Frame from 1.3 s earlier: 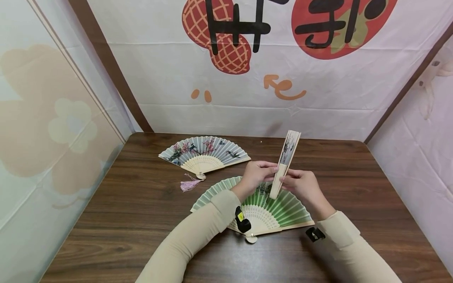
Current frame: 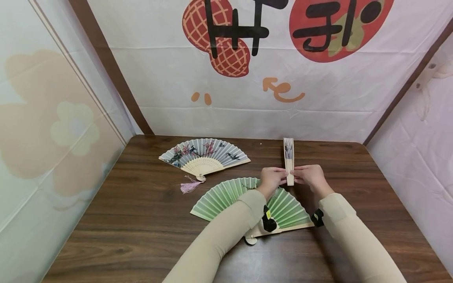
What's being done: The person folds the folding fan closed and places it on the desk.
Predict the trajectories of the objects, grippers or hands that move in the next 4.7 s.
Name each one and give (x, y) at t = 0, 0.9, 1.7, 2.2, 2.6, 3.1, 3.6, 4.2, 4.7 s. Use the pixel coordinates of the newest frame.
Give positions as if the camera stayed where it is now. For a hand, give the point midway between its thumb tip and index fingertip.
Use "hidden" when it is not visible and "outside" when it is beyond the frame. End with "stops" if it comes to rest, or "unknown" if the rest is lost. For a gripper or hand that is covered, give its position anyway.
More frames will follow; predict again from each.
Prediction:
left hand: (279, 172) (276, 174) (274, 172) (242, 166) (227, 169) (209, 172) (198, 178) (192, 184) (192, 191)
right hand: (283, 169) (282, 171) (286, 170) (279, 188) (270, 201) (265, 217) (267, 229) (265, 239) (262, 238)

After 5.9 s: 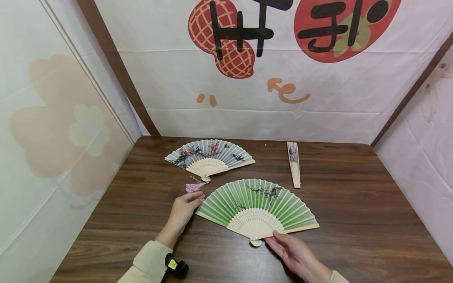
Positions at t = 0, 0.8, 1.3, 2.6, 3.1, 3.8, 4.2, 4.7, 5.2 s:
green folding fan: (256, 208) (259, 202) (259, 195) (255, 172) stops
left hand: (194, 196) (193, 197) (194, 194) (209, 187) (215, 184) (216, 182) stops
right hand: (262, 232) (265, 225) (267, 219) (261, 197) (261, 195) (256, 196) stops

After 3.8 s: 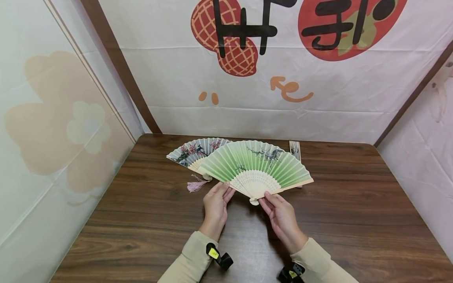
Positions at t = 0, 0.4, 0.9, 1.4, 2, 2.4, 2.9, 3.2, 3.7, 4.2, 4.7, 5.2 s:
right hand: (258, 195) (256, 194) (255, 195) (255, 195) (254, 195) (252, 196) (251, 197) (250, 197) (249, 198) stops

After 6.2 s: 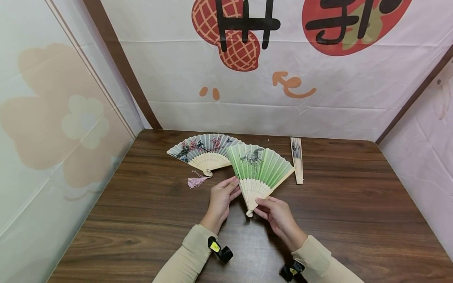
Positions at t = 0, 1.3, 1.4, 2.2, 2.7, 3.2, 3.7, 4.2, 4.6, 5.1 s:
left hand: (229, 178) (233, 179) (233, 179) (235, 181) (235, 182) (235, 182) stops

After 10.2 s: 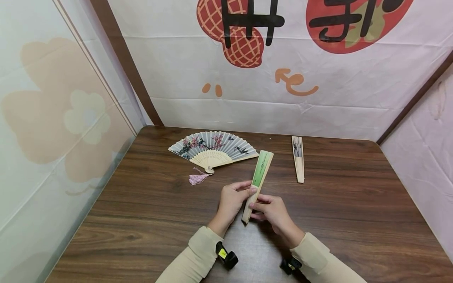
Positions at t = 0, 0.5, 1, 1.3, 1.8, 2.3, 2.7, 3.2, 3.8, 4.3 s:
green folding fan: (258, 186) (267, 166) (269, 155) stops
left hand: (246, 185) (247, 183) (252, 175) (254, 172) (254, 174) (253, 174) (249, 171) (231, 162) (198, 150) (167, 144)
right hand: (241, 200) (252, 181) (258, 168) (258, 170) (258, 172) (258, 171) (261, 167) (242, 164) (223, 164) (220, 165)

